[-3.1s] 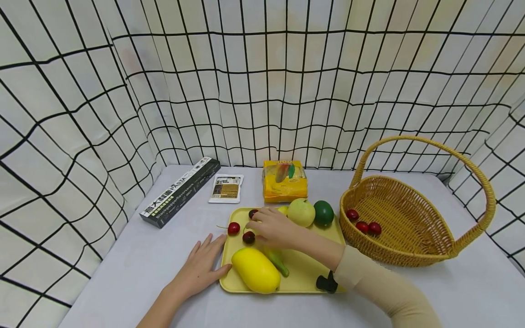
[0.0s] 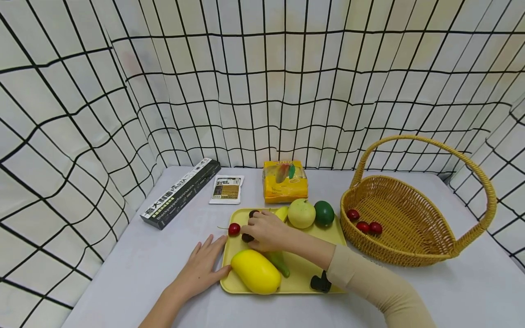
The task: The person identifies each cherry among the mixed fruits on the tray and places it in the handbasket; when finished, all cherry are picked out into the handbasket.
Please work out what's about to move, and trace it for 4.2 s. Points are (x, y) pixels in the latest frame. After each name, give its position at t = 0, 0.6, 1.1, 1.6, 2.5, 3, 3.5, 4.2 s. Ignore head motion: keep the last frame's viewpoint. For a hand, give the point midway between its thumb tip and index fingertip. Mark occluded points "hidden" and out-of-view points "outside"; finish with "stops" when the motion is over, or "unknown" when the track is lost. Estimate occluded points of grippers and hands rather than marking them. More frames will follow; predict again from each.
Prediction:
dark red cherry: (248, 237) (248, 227) (264, 214) (292, 201) (345, 200) (364, 207) (368, 209) (367, 214)
right hand: (237, 238) (237, 227) (252, 215) (279, 201) (333, 200) (351, 208) (354, 211) (354, 215)

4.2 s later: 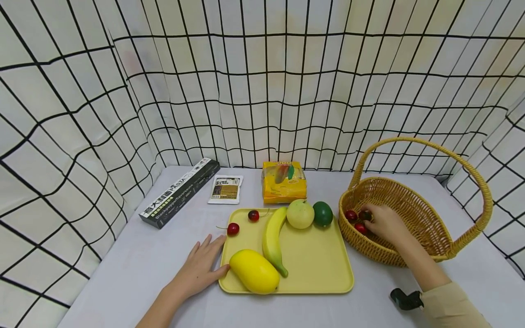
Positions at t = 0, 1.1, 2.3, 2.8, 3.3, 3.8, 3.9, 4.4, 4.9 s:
right hand: (352, 216) (352, 215) (322, 200) (296, 200) (276, 203) (257, 210) (254, 211) (247, 214) (239, 216)

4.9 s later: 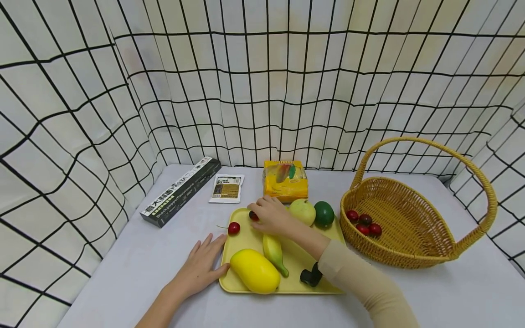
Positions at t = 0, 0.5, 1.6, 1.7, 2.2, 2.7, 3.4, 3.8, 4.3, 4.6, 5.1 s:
dark red cherry: (254, 215) (254, 216) (252, 217) (252, 217) (252, 216) (250, 214) (252, 212) (259, 210) (280, 205) (295, 203) (322, 201)
right hand: (240, 216) (240, 216) (240, 216) (240, 216) (240, 216) (238, 214) (240, 212) (246, 210) (266, 205) (279, 202) (306, 200)

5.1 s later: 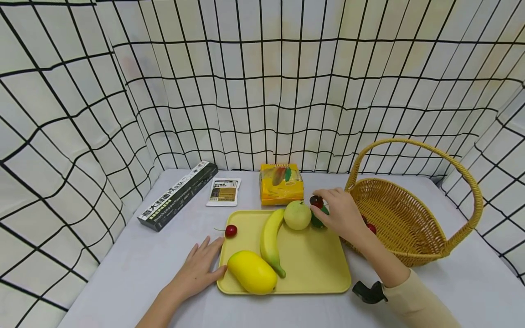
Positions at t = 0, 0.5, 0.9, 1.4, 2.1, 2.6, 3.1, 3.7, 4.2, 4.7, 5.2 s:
dark red cherry: (317, 201) (342, 205) (359, 209) (373, 215) (373, 220) (373, 221) (373, 221) hidden hidden (373, 226) (373, 226)
right hand: (302, 201) (327, 205) (344, 208) (357, 214) (356, 219) (355, 220) (355, 217) (346, 205) (326, 200) (296, 209) (267, 222)

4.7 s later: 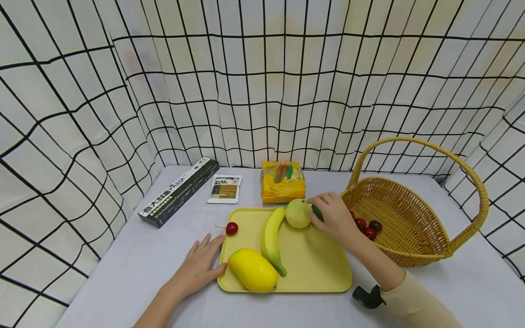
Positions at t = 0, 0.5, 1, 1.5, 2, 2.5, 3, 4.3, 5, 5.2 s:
bright red cherry with stem: (232, 229) (232, 229) (232, 229) (232, 229) (232, 229) (232, 229) (231, 229) (237, 226) (246, 223) (251, 222)
right hand: (298, 207) (268, 220) (249, 226) (233, 226) (224, 229) (223, 231) (222, 229) (226, 227) (235, 224) (241, 222)

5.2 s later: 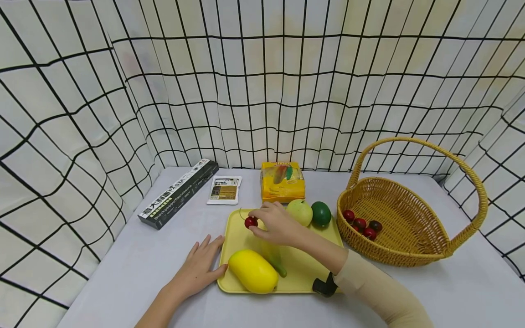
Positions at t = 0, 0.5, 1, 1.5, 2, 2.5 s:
bright red cherry with stem: (251, 222) (268, 216) (294, 208) (326, 205) (354, 210) (376, 220)
right hand: (241, 223) (257, 216) (281, 207) (313, 205) (343, 209) (364, 219)

